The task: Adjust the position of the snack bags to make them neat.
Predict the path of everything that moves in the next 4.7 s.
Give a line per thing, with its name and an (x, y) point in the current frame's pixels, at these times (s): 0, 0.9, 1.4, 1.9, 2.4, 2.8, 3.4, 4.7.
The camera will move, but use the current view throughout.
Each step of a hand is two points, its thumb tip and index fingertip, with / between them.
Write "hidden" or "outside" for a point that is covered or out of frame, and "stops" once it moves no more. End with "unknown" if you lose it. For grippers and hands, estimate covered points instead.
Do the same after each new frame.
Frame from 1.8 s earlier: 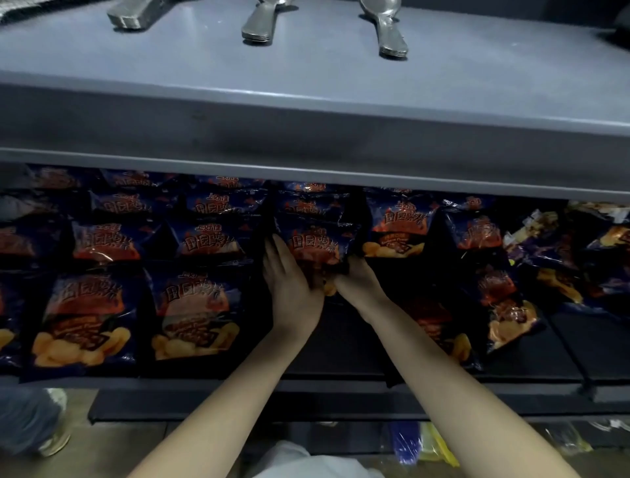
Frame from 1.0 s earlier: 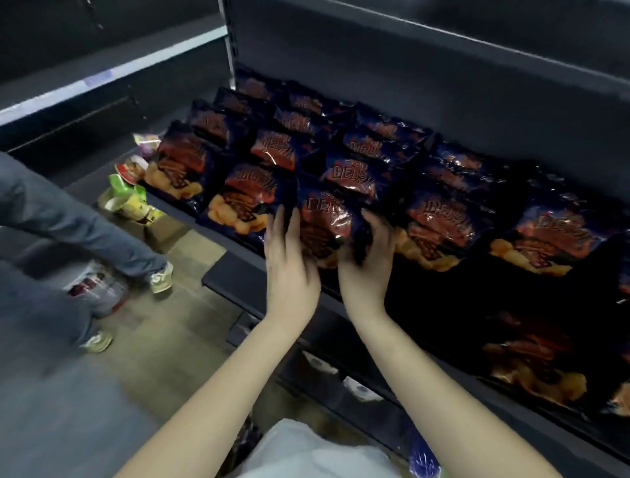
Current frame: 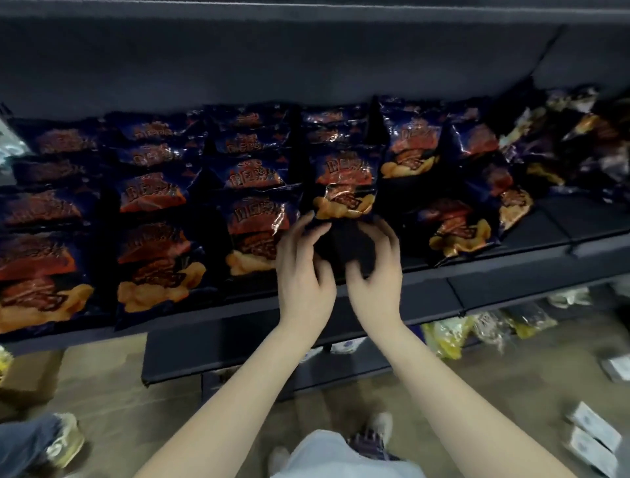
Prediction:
dark blue chip bag: (455, 229) (455, 229) (455, 229) (449, 231) (387, 214) (361, 215) (345, 217) (343, 221)
left hand: (315, 259)/(323, 223) (456, 229)/(446, 195) (466, 229)/(441, 193) (440, 202)/(423, 197) (386, 187)/(355, 161) (355, 252)/(340, 205) (340, 251)/(323, 216) (466, 201)/(452, 173)
right hand: (355, 258)/(360, 224) (473, 228)/(470, 197) (465, 229)/(456, 204) (470, 234)/(475, 193) (395, 219)/(392, 187) (370, 214)/(377, 183) (360, 213)/(369, 183) (521, 169)/(514, 160)

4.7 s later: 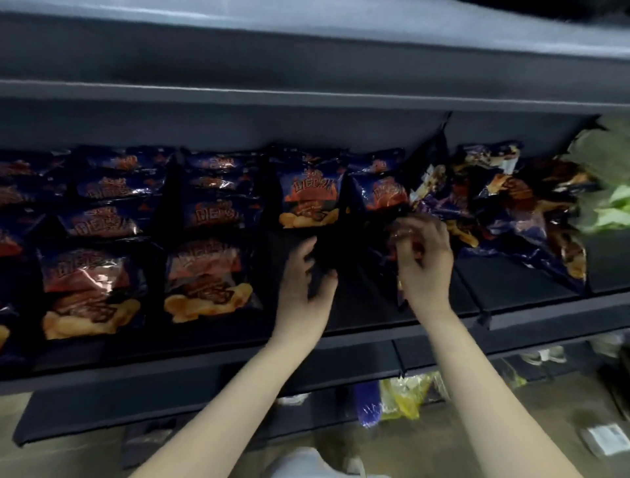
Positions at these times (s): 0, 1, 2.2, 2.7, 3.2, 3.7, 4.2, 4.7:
dark blue chip bag: (404, 258) (361, 267) (300, 226) (300, 228) (295, 227) (292, 230) (298, 231) (320, 216)
left hand: (332, 267)/(320, 234) (367, 260)/(345, 236) (320, 288)/(305, 264) (319, 294)/(309, 267) (324, 301)/(316, 272) (315, 292)/(285, 247) (314, 290)/(288, 251) (328, 292)/(322, 260)
right hand: (402, 232)/(398, 222) (375, 270)/(363, 247) (313, 230)/(345, 206) (314, 226)/(342, 209) (309, 222)/(337, 208) (302, 221)/(331, 210) (305, 226)/(326, 208) (371, 215)/(376, 189)

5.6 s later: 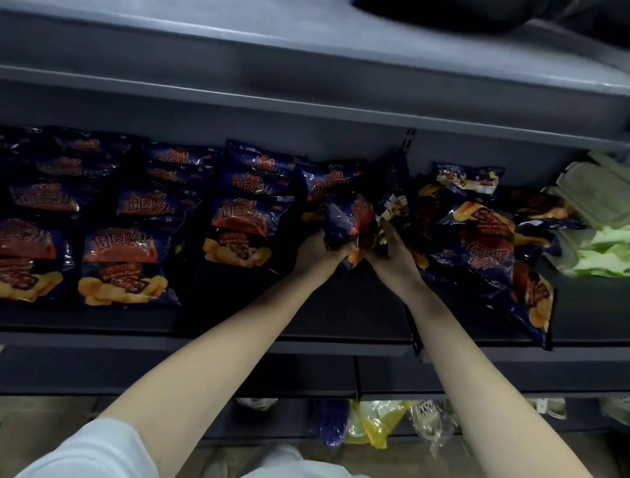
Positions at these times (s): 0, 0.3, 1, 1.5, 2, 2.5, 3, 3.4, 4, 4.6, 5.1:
dark blue chip bag: (351, 227) (332, 215) (248, 257) (238, 259) (234, 254) (230, 251) (240, 264) stops
dark blue chip bag: (394, 199) (394, 199) (394, 199) (394, 199) (394, 199) (394, 199) (394, 199) (367, 214) (384, 216) (362, 246) (373, 256)
left hand: (354, 242)/(340, 231) (316, 227)/(308, 208) (230, 268)/(206, 232) (228, 281)/(195, 245) (241, 285)/(230, 246) (245, 287)/(231, 248) (284, 249)/(279, 212) (330, 170)/(319, 153) (313, 186)/(325, 158) (353, 227)/(347, 212) (337, 278)/(325, 228)
right hand: (359, 243)/(378, 215) (359, 236)/(369, 213) (256, 280)/(265, 265) (245, 281)/(274, 249) (257, 271)/(273, 259) (256, 274)/(273, 260) (347, 272)/(351, 253) (344, 232)/(345, 213) (396, 227)/(407, 207) (370, 239)/(401, 213) (372, 251)/(422, 206)

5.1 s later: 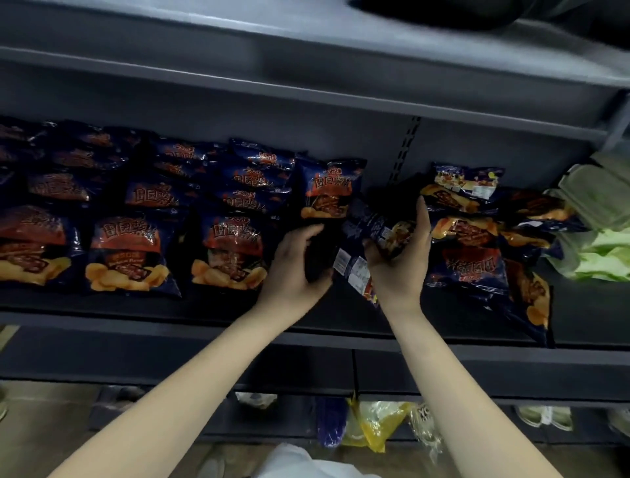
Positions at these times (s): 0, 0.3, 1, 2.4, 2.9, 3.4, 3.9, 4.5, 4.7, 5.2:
dark blue chip bag: (369, 251) (334, 256) (334, 256) (329, 220) (332, 211) stops
dark blue chip bag: (469, 252) (469, 252) (469, 252) (469, 252) (469, 252) (463, 256) (455, 253) (336, 307) (325, 305) (346, 233)
left hand: (333, 270)/(322, 221) (335, 284)/(322, 222) (317, 232)/(308, 217) (314, 244)/(307, 208) (388, 230)/(386, 207) (450, 247)/(427, 234) (445, 241)/(433, 223) (351, 282)/(353, 251) (332, 278)/(323, 253) (350, 267)/(325, 235)
right hand: (367, 245)/(417, 201) (360, 224)/(379, 198) (342, 276)/(356, 275) (345, 242)/(364, 218) (436, 223)/(448, 191) (457, 263)/(502, 238) (446, 260)/(507, 230) (332, 266)/(331, 251) (322, 265)/(320, 257) (375, 223)/(369, 225)

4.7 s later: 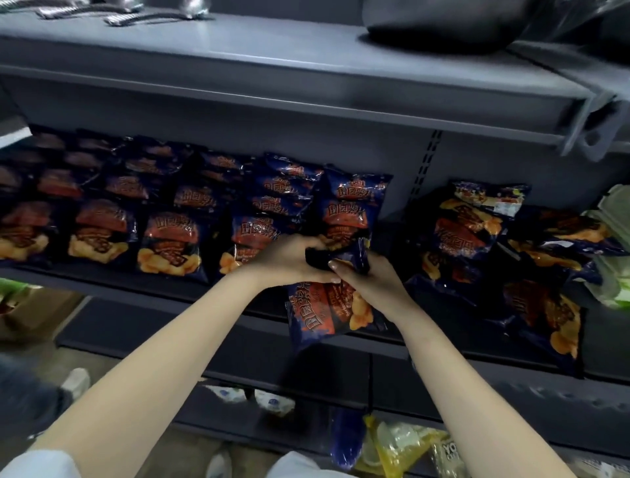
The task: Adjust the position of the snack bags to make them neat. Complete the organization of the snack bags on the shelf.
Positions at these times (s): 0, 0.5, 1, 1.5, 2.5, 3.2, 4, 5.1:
dark blue chip bag: (330, 301) (354, 235) (345, 237) (340, 252) (341, 251) (338, 230) stops
dark blue chip bag: (543, 315) (543, 315) (543, 315) (543, 315) (543, 315) (543, 315) (550, 304) (339, 270)
left hand: (339, 276)/(334, 254) (351, 263)/(335, 236) (332, 242)/(331, 222) (335, 278)/(306, 228) (334, 275)/(311, 241) (465, 284)/(466, 260) (545, 302)/(512, 269) (318, 263)/(297, 218)
right hand: (330, 264)/(331, 257) (383, 229)/(383, 233) (353, 252)/(368, 222) (347, 275)/(373, 243) (360, 273)/(378, 251) (522, 294)/(547, 273) (537, 354)/(551, 329) (337, 288)/(365, 253)

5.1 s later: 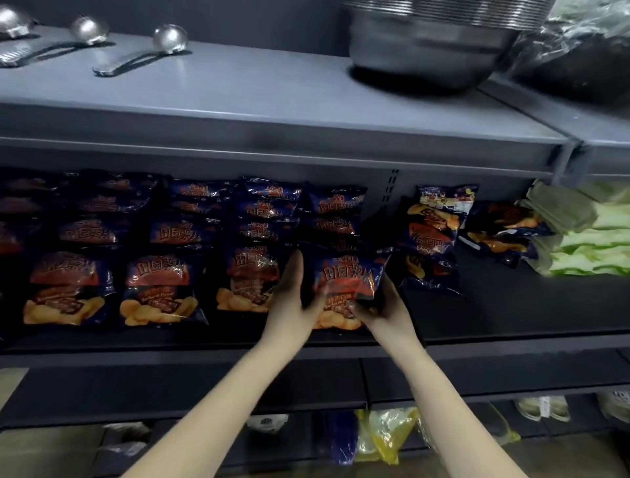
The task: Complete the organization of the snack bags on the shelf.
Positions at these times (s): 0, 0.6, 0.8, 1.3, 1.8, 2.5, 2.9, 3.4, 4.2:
dark blue chip bag: (345, 288) (340, 294) (334, 291) (329, 287) (327, 285) (326, 292) stops
dark blue chip bag: (429, 270) (429, 270) (429, 270) (429, 270) (429, 270) (429, 270) (429, 270) (459, 277) (470, 304)
dark blue chip bag: (431, 230) (431, 230) (431, 230) (431, 230) (431, 230) (431, 230) (450, 231) (472, 226) (492, 243)
left hand: (329, 286)/(298, 245) (318, 353)/(326, 300) (316, 346)/(322, 294) (302, 339)/(314, 288) (325, 347)/(349, 296) (422, 255)/(396, 229) (427, 244)/(395, 234) (434, 249)/(415, 246) (426, 252)/(428, 253)
right hand: (346, 305)/(363, 267) (352, 306)/(362, 275) (351, 305)/(361, 275) (338, 299)/(362, 274) (351, 300)/(371, 283) (460, 269)/(471, 249) (455, 273)/(469, 248) (485, 281)/(499, 261) (512, 296)/(508, 277)

